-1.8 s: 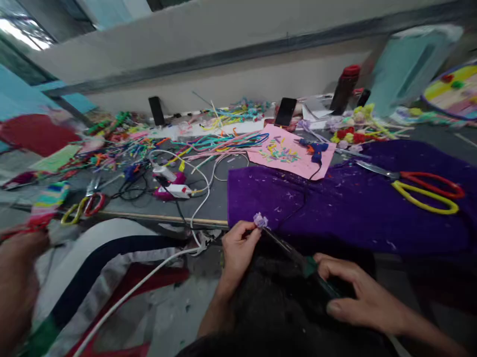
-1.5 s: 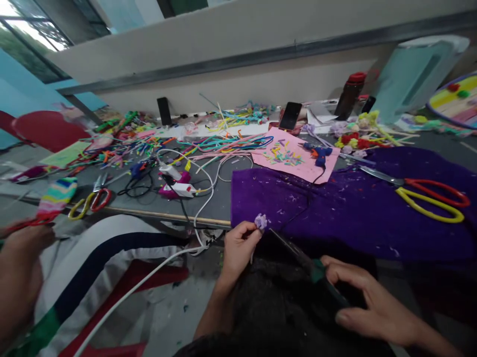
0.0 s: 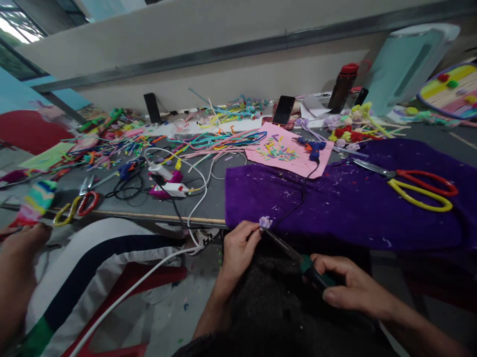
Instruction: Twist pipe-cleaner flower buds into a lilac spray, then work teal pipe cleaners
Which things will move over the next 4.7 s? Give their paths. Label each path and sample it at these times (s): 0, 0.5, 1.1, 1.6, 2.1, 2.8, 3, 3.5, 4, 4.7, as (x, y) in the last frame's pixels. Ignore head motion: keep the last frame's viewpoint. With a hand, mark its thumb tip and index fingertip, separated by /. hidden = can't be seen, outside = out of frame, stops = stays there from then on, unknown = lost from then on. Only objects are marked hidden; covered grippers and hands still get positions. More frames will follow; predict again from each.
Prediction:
lilac pipe-cleaner flower bud with stem: (265, 224) (262, 221) (262, 226) (266, 226) (265, 224) (253, 224) (253, 224) (258, 226) stops
left hand: (260, 232)/(265, 230) (259, 231)/(262, 231) (261, 234)/(263, 241) (262, 233)/(266, 236) (261, 232)/(265, 234) (253, 227)/(257, 233) (252, 228)/(257, 233) (256, 233)/(258, 243) (258, 233)/(260, 243) (258, 233)/(262, 240)
right hand: (327, 299)/(324, 290) (329, 299)/(324, 290) (326, 299)/(332, 290) (323, 295)/(330, 288) (328, 286)/(320, 285) (326, 304)/(333, 293) (324, 302)/(331, 292) (325, 303)/(331, 292) (326, 299)/(330, 292) (336, 271)/(321, 281)

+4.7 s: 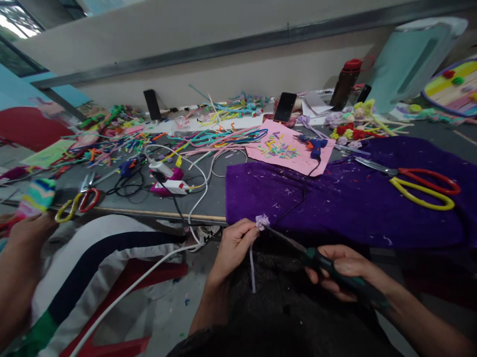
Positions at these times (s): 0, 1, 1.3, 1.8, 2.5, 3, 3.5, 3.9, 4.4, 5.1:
lilac pipe-cleaner flower bud with stem: (261, 225) (247, 221) (253, 224) (257, 225) (258, 226) (259, 226) (259, 226) (256, 223) (250, 222) (257, 225)
green-handled long-nose pliers: (312, 257) (304, 263) (303, 260) stops
left hand: (259, 230)/(262, 237) (246, 223)/(252, 233) (251, 227)/(256, 237) (253, 228)/(253, 243) (253, 230)/(253, 245) (255, 230)/(253, 246) (255, 230)/(254, 244) (256, 230)/(257, 234) (251, 228)/(256, 236) (257, 234)/(255, 247)
right hand: (335, 268)/(320, 278) (325, 298)/(328, 287) (322, 295)/(326, 285) (322, 295)/(328, 286) (323, 298)/(330, 286) (320, 288)/(323, 282) (326, 279)/(318, 281) (328, 286)/(325, 282) (322, 295)/(328, 285) (320, 294)/(327, 285)

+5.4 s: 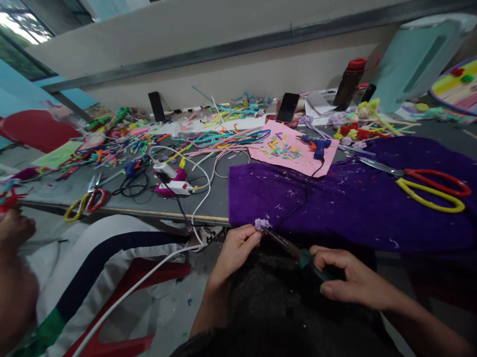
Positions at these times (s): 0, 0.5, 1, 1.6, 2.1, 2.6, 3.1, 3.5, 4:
lilac pipe-cleaner flower bud with stem: (261, 226) (262, 227) (261, 223) (255, 225) (248, 224) (236, 219) (257, 205) (280, 190) (277, 195)
green-handled long-nose pliers: (306, 259) (307, 259) (307, 259) (309, 262) (318, 251) (306, 207) (304, 201) stops
left hand: (261, 234)/(259, 248) (260, 234)/(257, 247) (260, 231)/(258, 244) (257, 231)/(256, 247) (250, 230)/(261, 232) (234, 223)/(246, 229) (260, 211)/(271, 207) (278, 213)/(282, 199) (279, 203)/(281, 199)
right hand: (323, 292)/(327, 285) (329, 278)/(318, 280) (328, 295)/(334, 287) (329, 299)/(336, 291) (333, 281)/(340, 277) (315, 221)/(315, 217) (285, 247)/(281, 238) (285, 209)/(286, 217) (285, 217)/(286, 224)

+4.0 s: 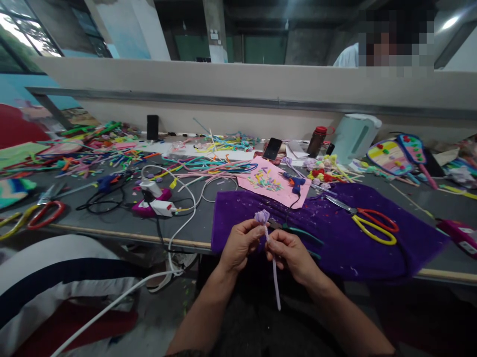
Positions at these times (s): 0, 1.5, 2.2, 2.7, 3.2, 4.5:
lilac pipe-cleaner flower bud with stem: (264, 222) (256, 189) (270, 175) (262, 171) (261, 167) (269, 174)
lilac pipe-cleaner flower spray: (285, 163) (285, 163) (285, 163) (288, 160) (305, 121) (283, 178)
left hand: (265, 229)/(267, 226) (262, 193)/(260, 194) (271, 172)/(271, 178) (263, 170)/(263, 175) (262, 168)/(263, 174) (272, 177)/(272, 180)
right hand: (270, 242)/(270, 250) (296, 267)/(296, 273) (296, 167)/(296, 170) (294, 161)/(295, 162) (307, 132)/(308, 135) (286, 187)/(286, 187)

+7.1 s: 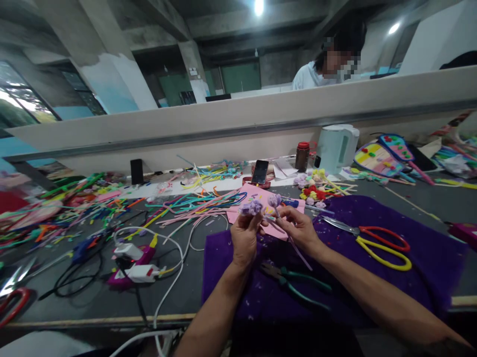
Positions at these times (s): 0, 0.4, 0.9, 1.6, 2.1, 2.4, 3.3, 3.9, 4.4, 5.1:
lilac pipe-cleaner flower bud with stem: (247, 210) (253, 207) (265, 213) (275, 217) (265, 213) (269, 216) (260, 214) (268, 205) (285, 209) (283, 208)
lilac pipe-cleaner flower spray: (270, 206) (269, 209) (279, 200) (278, 200) (280, 199) (279, 199) (276, 201) (278, 201) (263, 209) (262, 211)
left hand: (263, 215)/(260, 213) (265, 212)/(264, 213) (271, 217)/(272, 218) (274, 221)/(272, 226) (273, 222)/(270, 223) (273, 222)/(269, 219) (276, 222)/(276, 220) (272, 216)/(274, 214) (278, 221)/(273, 219) (275, 219)/(269, 221)
right hand: (278, 221)/(276, 219) (277, 222)/(277, 224) (283, 213)/(283, 214) (283, 212)/(282, 214) (284, 212)/(284, 213) (284, 213)/(283, 214) (281, 218)/(282, 218) (282, 213)/(279, 213) (280, 220)/(278, 215) (278, 221)/(278, 219)

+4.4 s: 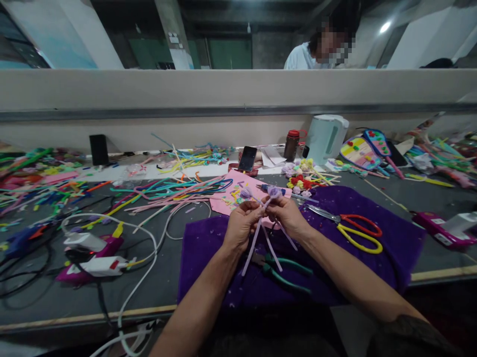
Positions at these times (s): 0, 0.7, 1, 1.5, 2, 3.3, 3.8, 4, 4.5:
lilac pipe-cleaner flower bud with stem: (272, 196) (270, 196) (269, 195) (269, 193) (266, 196) (281, 188) (276, 195) (272, 196) (275, 193)
lilac pipe-cleaner flower spray: (249, 196) (248, 199) (247, 199) (248, 198) (248, 197) (263, 181) (251, 191) (247, 197) (249, 192)
left hand: (264, 209)/(259, 207) (261, 207)/(254, 209) (262, 208)/(255, 209) (261, 209)/(256, 207) (259, 207)/(254, 206) (266, 217)/(266, 213) (263, 211)/(265, 210) (264, 213)/(268, 217) (259, 208)/(265, 217)
right hand: (266, 208)/(264, 203) (264, 210)/(264, 207) (265, 208)/(264, 206) (265, 206)/(265, 206) (263, 208)/(265, 211) (272, 199)/(272, 203) (265, 207)/(265, 208) (266, 209)/(266, 211) (268, 206)/(271, 211)

